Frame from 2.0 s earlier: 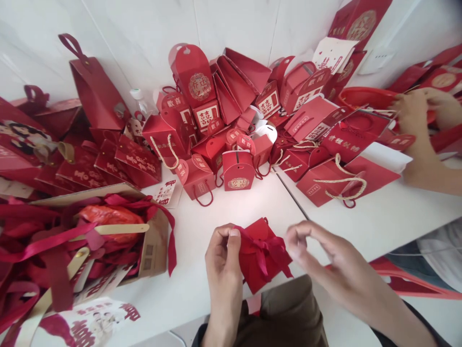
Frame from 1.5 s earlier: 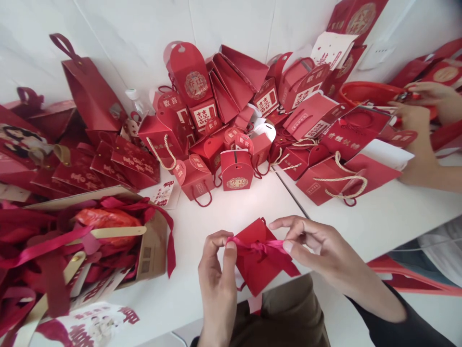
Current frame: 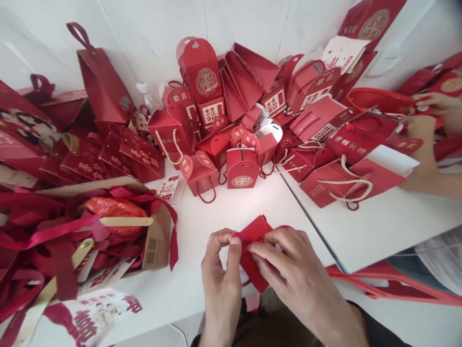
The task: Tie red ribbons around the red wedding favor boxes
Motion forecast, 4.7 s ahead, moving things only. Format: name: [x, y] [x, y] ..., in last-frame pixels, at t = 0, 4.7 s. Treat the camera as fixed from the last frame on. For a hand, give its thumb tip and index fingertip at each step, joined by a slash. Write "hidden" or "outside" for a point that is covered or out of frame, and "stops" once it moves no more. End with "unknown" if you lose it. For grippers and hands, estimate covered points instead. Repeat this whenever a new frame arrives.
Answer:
left hand: [235, 236]/[238, 245] outside
right hand: [262, 251]/[249, 250] [251, 173]/[253, 177]

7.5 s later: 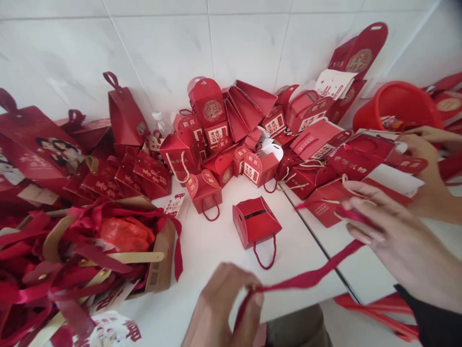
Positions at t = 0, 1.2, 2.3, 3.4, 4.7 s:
red favor box with cord handles: [256, 223] [256, 223] [258, 235] [250, 240] [247, 240]
red satin ribbon: [312, 278] [316, 269] [292, 255] [291, 279] [209, 228]
left hand: [251, 284]/[258, 286] [311, 275]/[316, 284] [251, 236]/[260, 228] [247, 241]/[236, 217] [156, 211]/[153, 197]
right hand: [346, 199]/[341, 190] [315, 224]/[303, 215] [286, 213]/[297, 230] [257, 224]/[256, 227] [251, 235]/[244, 213]

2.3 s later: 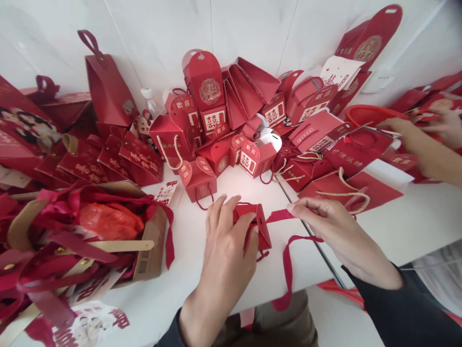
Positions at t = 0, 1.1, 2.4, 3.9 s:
red favor box with cord handles: [253, 226] [245, 230] [242, 230] [254, 235]
red satin ribbon: [287, 246] [286, 269] [202, 217] [248, 199]
left hand: [246, 226]/[255, 218] [242, 231]/[231, 207] [142, 197]/[138, 181] [255, 206]/[258, 230]
right hand: [283, 204]/[293, 221] [253, 215]/[251, 217] [246, 225]/[240, 203] [259, 200]/[239, 173]

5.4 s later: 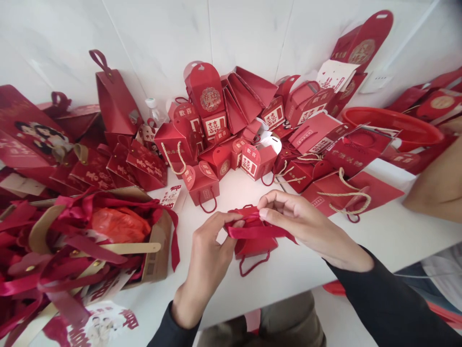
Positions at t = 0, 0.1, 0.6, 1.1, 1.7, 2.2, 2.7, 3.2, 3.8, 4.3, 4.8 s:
red favor box with cord handles: [255, 237] [256, 230] [261, 233] [261, 241] [275, 245] [277, 248] [275, 252] [256, 248] [251, 252] [252, 260] [268, 269]
red satin ribbon: [253, 229] [250, 218] [252, 230] [261, 233] [267, 235] [275, 233] [275, 239] [257, 236] [255, 248] [254, 250] [261, 244]
left hand: [238, 224]/[244, 219] [240, 225]/[244, 223] [236, 236]/[235, 244] [236, 223]/[240, 222] [224, 232]/[236, 231] [261, 227]/[252, 222] [267, 243]/[265, 219] [239, 228]/[241, 233] [237, 217]/[238, 234] [230, 225]/[230, 234] [259, 244]/[269, 248]
right hand: [258, 210]/[259, 214] [261, 209]/[261, 209] [285, 203]/[281, 203] [289, 227]/[297, 236] [292, 215]/[300, 235] [290, 235]/[284, 218] [280, 232]/[270, 235] [292, 222]/[283, 220] [285, 248]/[282, 254] [283, 246]/[276, 251] [265, 242]/[255, 241]

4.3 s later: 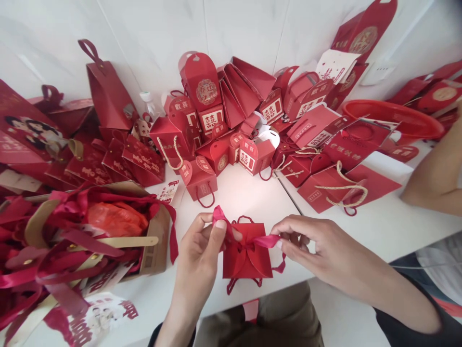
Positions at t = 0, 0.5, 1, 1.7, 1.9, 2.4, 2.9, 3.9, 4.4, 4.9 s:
red favor box with cord handles: [247, 252] [262, 260] [260, 259] [255, 260] [253, 260] [261, 259] [264, 262] [260, 258] stops
red satin ribbon: [249, 242] [256, 237] [253, 229] [250, 234] [248, 235] [253, 240] [255, 240] [253, 242] [253, 243] [260, 247]
left hand: [225, 219]/[225, 227] [254, 236]/[264, 241] [257, 228]/[255, 258] [249, 226]/[262, 233] [242, 225]/[254, 229] [255, 242]/[259, 237] [246, 251]/[259, 247] [240, 246]/[233, 246] [244, 245]/[246, 247] [234, 258]/[234, 270]
right hand: [278, 239]/[271, 243] [260, 234]/[250, 233] [263, 227]/[250, 224] [259, 238]/[257, 241] [260, 247]/[254, 247] [263, 233]/[250, 226] [257, 241]/[247, 244] [260, 238]/[261, 245] [261, 238]/[259, 245] [282, 234]/[282, 240]

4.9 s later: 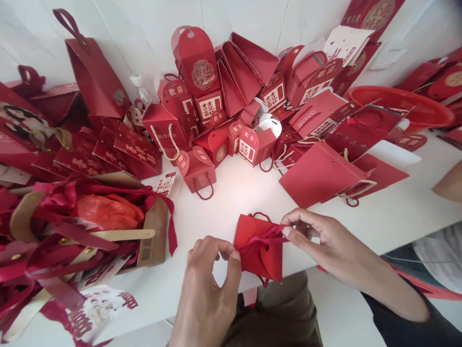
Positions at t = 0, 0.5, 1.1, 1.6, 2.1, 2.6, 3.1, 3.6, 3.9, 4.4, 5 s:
left hand: [232, 250]/[233, 262] [225, 247]/[224, 265] [240, 255]/[244, 241] [242, 260]/[246, 248] [243, 259]/[249, 255] [242, 255]/[248, 254] [238, 249]/[241, 265] [233, 249]/[234, 270] [230, 247]/[231, 270] [252, 264]/[248, 244] [230, 265]/[238, 267]
right hand: [282, 225]/[282, 232] [287, 225]/[283, 223] [268, 247]/[263, 250] [277, 233]/[264, 219] [270, 225]/[267, 229] [275, 219]/[261, 209] [271, 243]/[284, 249] [270, 227]/[281, 237] [272, 228]/[285, 239] [274, 235]/[265, 233] [279, 224]/[277, 229]

